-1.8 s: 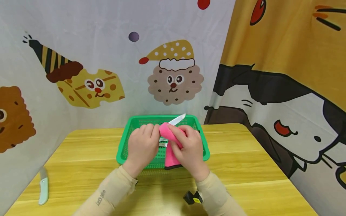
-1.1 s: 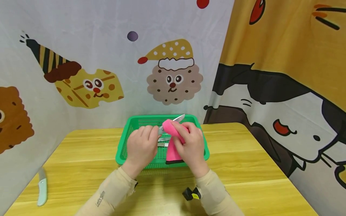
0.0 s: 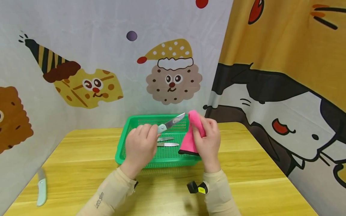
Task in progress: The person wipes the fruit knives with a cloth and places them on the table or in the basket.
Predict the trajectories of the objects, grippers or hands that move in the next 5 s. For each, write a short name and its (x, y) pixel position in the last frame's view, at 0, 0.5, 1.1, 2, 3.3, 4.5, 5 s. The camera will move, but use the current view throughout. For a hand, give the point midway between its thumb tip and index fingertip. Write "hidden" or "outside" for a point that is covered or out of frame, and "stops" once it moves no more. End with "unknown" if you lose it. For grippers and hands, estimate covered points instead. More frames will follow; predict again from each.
pink cloth: (191, 134) (181, 139) (172, 143) (184, 137) (178, 144) (176, 143) (183, 141)
fruit knife with mint handle: (164, 127) (164, 124) (174, 122) (167, 129) (167, 124) (166, 128) (169, 129)
left hand: (159, 130) (158, 127) (162, 128) (163, 131) (163, 125) (165, 129) (165, 130)
right hand: (196, 120) (185, 125) (173, 130) (189, 123) (180, 130) (177, 130) (185, 126)

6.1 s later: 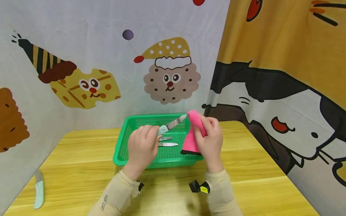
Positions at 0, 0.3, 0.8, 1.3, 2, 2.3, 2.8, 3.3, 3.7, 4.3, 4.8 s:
pink cloth: (192, 134) (208, 130) (212, 129) (211, 129) (210, 129) (210, 129) (209, 130) (210, 130) (209, 129) (209, 130) (206, 130)
fruit knife with mint handle: (165, 128) (162, 126) (166, 113) (166, 113) (166, 127) (168, 134) (167, 144) (165, 146) (164, 148) stops
left hand: (160, 131) (157, 130) (161, 118) (163, 116) (163, 131) (165, 137) (164, 146) (160, 148) (159, 147) (166, 141) (160, 131)
right hand: (198, 120) (215, 116) (221, 115) (220, 116) (219, 116) (219, 115) (217, 115) (217, 116) (217, 116) (216, 116) (214, 116)

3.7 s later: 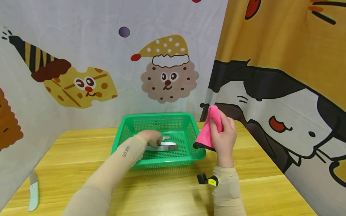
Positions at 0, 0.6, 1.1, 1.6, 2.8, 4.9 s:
fruit knife with mint handle: (34, 188) (34, 188) (34, 188) (34, 188) hidden (55, 157)
left hand: (157, 147) (164, 141) (157, 131) (135, 130) (61, 153) (58, 158)

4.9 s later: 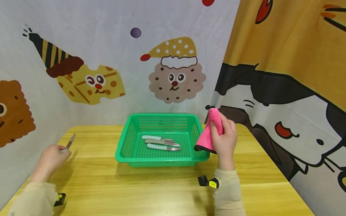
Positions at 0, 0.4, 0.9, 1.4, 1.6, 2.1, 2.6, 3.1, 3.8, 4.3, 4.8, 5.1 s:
pink cloth: (208, 131) (207, 131) (197, 133) (167, 139) (160, 143) (165, 141) (175, 133) (176, 132) (164, 140) (164, 140) (173, 130) (178, 125)
fruit knife with mint handle: (65, 150) (76, 138) (100, 130) (133, 127) (143, 128) (161, 121) (159, 133) (158, 132) (163, 119) (164, 120) (155, 130) (156, 129)
left hand: (67, 151) (79, 136) (104, 129) (137, 128) (148, 129) (160, 131) (163, 132) (162, 130) (159, 130) stops
right hand: (216, 118) (215, 118) (202, 119) (166, 125) (158, 130) (161, 128) (174, 120) (176, 119) (160, 128) (159, 127) (173, 116) (179, 111)

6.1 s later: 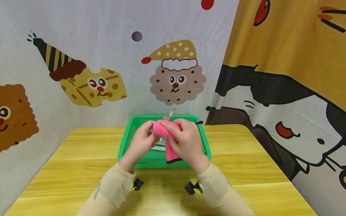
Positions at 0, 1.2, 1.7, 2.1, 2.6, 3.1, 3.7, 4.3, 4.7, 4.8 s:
pink cloth: (169, 140) (181, 135) (193, 134) (197, 134) (195, 136) (188, 141) (168, 146) (170, 143) (178, 138) (180, 137)
fruit knife with mint handle: (165, 119) (160, 134) (158, 131) (152, 128) (143, 117) (152, 122) (168, 124) (160, 129) stops
left hand: (162, 130) (163, 138) (158, 135) (154, 131) (143, 119) (150, 123) (155, 130) (160, 129) stops
right hand: (166, 128) (180, 121) (195, 119) (199, 121) (198, 123) (190, 128) (168, 132) (171, 128) (181, 124) (184, 123)

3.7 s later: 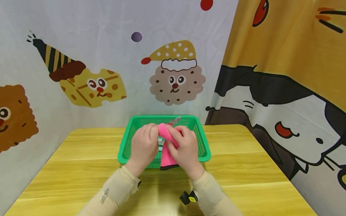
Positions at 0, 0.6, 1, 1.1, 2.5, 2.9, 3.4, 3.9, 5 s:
pink cloth: (168, 146) (170, 143) (178, 138) (179, 137) (173, 143) (180, 138) (180, 139) (170, 147) (186, 137)
fruit knife with mint handle: (168, 124) (160, 129) (160, 131) (160, 131) (160, 131) (160, 132) (159, 130) (159, 129) (163, 130)
left hand: (155, 131) (159, 129) (159, 130) (159, 131) (158, 132) (159, 132) (158, 130) (158, 129) (162, 128)
right hand: (168, 132) (171, 128) (181, 124) (183, 123) (173, 128) (184, 124) (184, 125) (170, 133) (190, 122)

